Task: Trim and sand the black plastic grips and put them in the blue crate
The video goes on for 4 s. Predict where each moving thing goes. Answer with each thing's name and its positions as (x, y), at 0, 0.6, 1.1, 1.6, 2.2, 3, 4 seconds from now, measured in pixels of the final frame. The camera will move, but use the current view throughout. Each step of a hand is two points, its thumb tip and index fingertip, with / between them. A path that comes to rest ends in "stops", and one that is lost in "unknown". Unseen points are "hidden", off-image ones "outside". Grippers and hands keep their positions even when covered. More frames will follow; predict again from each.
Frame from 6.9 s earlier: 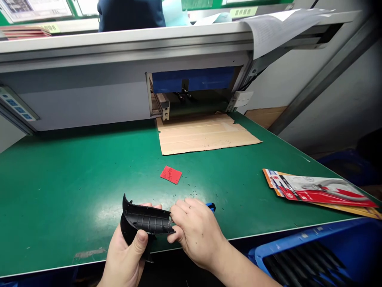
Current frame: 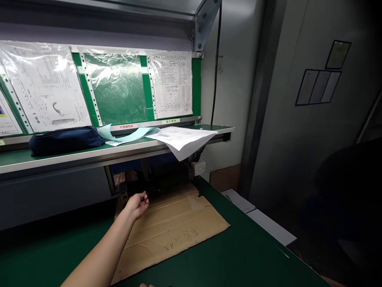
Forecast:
blue utility knife: hidden outside (150, 284) stops
left hand: (144, 189)/(145, 190) outside outside outside outside outside outside

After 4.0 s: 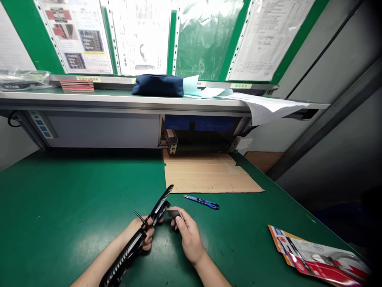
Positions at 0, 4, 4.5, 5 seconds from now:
red sanding pad: (173, 213) hidden hidden (159, 223)

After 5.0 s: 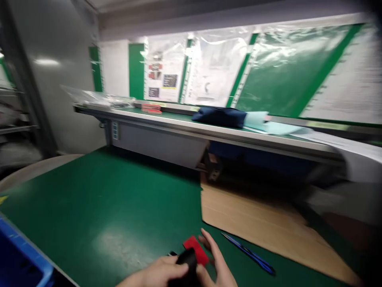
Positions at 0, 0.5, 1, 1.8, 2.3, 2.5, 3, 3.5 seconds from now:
blue utility knife: (249, 254) (242, 255) outside outside outside outside outside outside
pair of black plastic grips: (186, 268) outside outside outside outside outside outside outside
left hand: (185, 264)/(194, 273) (197, 277)/(210, 286) outside outside outside/(199, 280) outside/(199, 284) outside outside
right hand: (198, 254)/(201, 231) (244, 257)/(238, 256) outside outside outside outside outside outside

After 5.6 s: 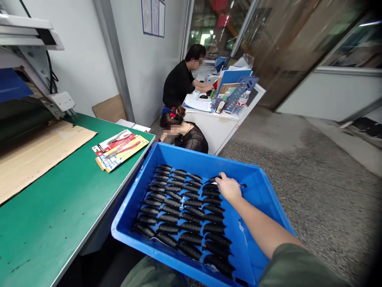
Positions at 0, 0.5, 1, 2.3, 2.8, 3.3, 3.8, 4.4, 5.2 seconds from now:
pair of black plastic grips: (220, 183) (211, 185) hidden hidden hidden hidden hidden hidden hidden
right hand: (216, 184)/(217, 180) (196, 184)/(196, 181) outside unknown

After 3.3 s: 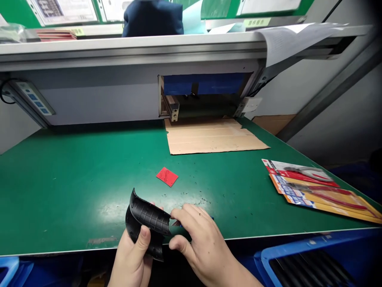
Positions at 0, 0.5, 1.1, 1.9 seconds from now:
blue utility knife: (178, 222) (211, 221) hidden hidden
black plastic grip: (143, 239) (146, 255) (143, 255) (152, 262)
black plastic grip: (149, 214) (152, 228) (152, 234) (152, 234)
left hand: (144, 224)/(145, 206) (150, 236)/(149, 217) (150, 239)/(151, 220) (150, 241)/(151, 218)
right hand: (171, 247)/(171, 222) (175, 247)/(183, 235) (175, 259)/(188, 258) (187, 253)/(190, 252)

